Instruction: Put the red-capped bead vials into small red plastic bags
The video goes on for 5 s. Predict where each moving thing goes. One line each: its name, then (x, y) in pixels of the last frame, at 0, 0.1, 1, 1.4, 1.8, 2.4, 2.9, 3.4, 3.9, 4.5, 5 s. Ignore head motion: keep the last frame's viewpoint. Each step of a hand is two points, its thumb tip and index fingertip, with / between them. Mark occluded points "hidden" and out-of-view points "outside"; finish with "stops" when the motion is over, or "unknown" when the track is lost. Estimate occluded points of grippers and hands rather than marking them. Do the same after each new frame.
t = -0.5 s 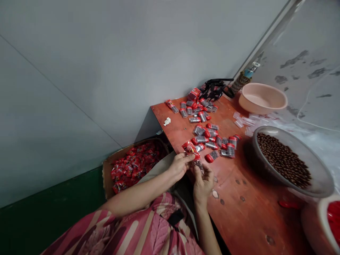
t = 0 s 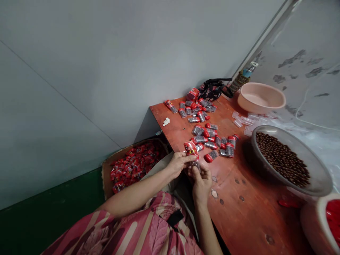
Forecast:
red-capped bead vial: (195, 162) (195, 162) (194, 163) (193, 160) (178, 155) hidden hidden hidden hidden hidden hidden
small red plastic bag: (191, 149) (190, 149) (190, 151) (190, 151) (176, 150) hidden hidden hidden hidden hidden hidden
red-capped bead vial: (199, 147) (199, 147) (199, 147) (199, 147) (199, 147) (199, 147) (199, 147) (198, 147) (195, 159) stops
small red plastic bag: hidden hidden hidden hidden hidden (193, 158) (195, 159) (184, 157) (180, 148) (192, 149) (193, 149)
left hand: (197, 156)/(195, 159) (196, 156)/(194, 158) (197, 158)/(196, 162) (195, 159)/(195, 162) (177, 157)/(179, 160) (192, 162)/(195, 157) (194, 162)/(194, 157) (187, 155)/(185, 158) (180, 146)/(179, 147) (192, 150)/(192, 151) (196, 156)/(196, 158)
right hand: (195, 167)/(199, 165) (194, 168)/(199, 165) (194, 168)/(198, 167) (195, 169)/(197, 163) (188, 164)/(191, 163) (200, 166)/(200, 167) (200, 159)/(203, 155) (196, 147)/(199, 151) (197, 164)/(199, 161) (194, 169)/(197, 166) (194, 168)/(196, 165)

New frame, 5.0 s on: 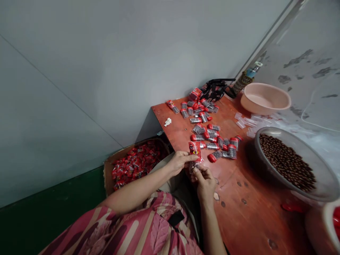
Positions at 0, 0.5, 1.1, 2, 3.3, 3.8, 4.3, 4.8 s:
red-capped bead vial: (215, 156) (215, 156) (215, 156) (215, 156) (216, 155) (199, 166) (198, 164) (199, 163)
small red plastic bag: hidden hidden hidden (197, 160) (189, 153) (193, 150) (198, 151) (198, 151)
left hand: (198, 157)/(198, 159) (198, 157)/(198, 159) (197, 160)/(197, 163) (194, 163)/(197, 156) (191, 153)/(190, 156) (193, 150)/(192, 153) (199, 153)/(197, 158) (202, 159)/(199, 164)
right hand: (196, 169)/(197, 167) (196, 168)/(198, 165) (195, 168)/(199, 163) (201, 166)/(200, 167) (219, 159)/(213, 153) (196, 170)/(195, 168) stops

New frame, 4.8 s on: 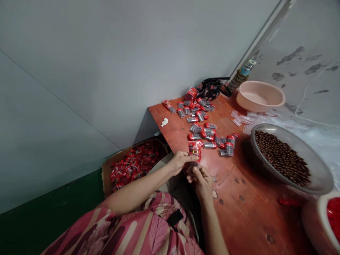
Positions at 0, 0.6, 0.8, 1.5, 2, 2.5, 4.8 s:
small red plastic bag: (194, 150) (194, 149) (193, 150) (189, 151) (187, 150) (190, 154) hidden
left hand: (198, 158)/(195, 163) (198, 158)/(195, 163) (198, 160)/(196, 165) (194, 160)/(191, 164) (192, 158)/(192, 162) (193, 163)/(192, 168) (196, 101)/(194, 103)

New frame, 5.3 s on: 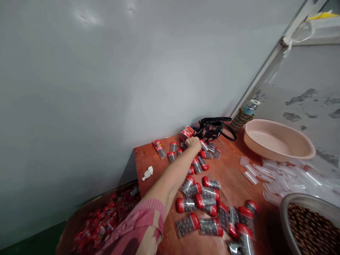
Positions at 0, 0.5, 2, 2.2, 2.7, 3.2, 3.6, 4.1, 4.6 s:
stack of red plastic bags: hidden (204, 165) (128, 218) (127, 214) (110, 193) (112, 208) (113, 217) (122, 208) (134, 211)
left hand: (200, 147)/(197, 144) (209, 167)/(206, 162) (120, 223)/(133, 200) (121, 224)/(130, 198) (108, 202)/(117, 193) (110, 216)/(120, 202) (113, 223)/(125, 208) (115, 225)/(130, 211) (136, 166)/(140, 171)

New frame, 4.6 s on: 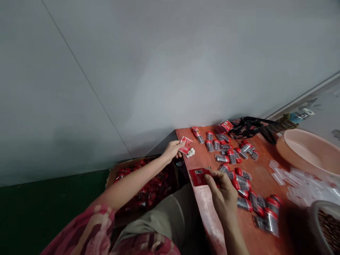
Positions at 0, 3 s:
stack of red plastic bags: (185, 145) (188, 136)
right hand: (208, 176)/(209, 174) (175, 239)/(173, 236)

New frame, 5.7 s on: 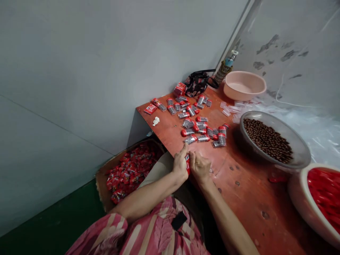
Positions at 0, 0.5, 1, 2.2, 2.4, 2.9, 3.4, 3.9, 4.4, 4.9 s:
stack of red plastic bags: (188, 163) (204, 152) (199, 153) (190, 154) (190, 154) (192, 154) (191, 155) (191, 148) stops
red-capped bead vial: (222, 137) (222, 137) (222, 137) (222, 137) (222, 137) (222, 137) (222, 137) (222, 137) (221, 137) (205, 162)
left hand: (185, 142)/(186, 154) (187, 138)/(193, 149) (187, 151)/(189, 152) (157, 122)/(157, 121) (179, 145)/(181, 137) (190, 158)/(193, 152) (190, 160)/(192, 155) (197, 157)/(197, 161) (196, 156)/(193, 161) (190, 147)/(190, 151)
right hand: (191, 154)/(189, 161) (208, 147)/(213, 155) (195, 167)/(203, 164) (199, 157)/(199, 149) (195, 156)/(194, 148) (200, 156)/(200, 149) (200, 157)/(199, 152) (201, 153)/(202, 146) (221, 137)/(225, 139) (206, 166)/(205, 164)

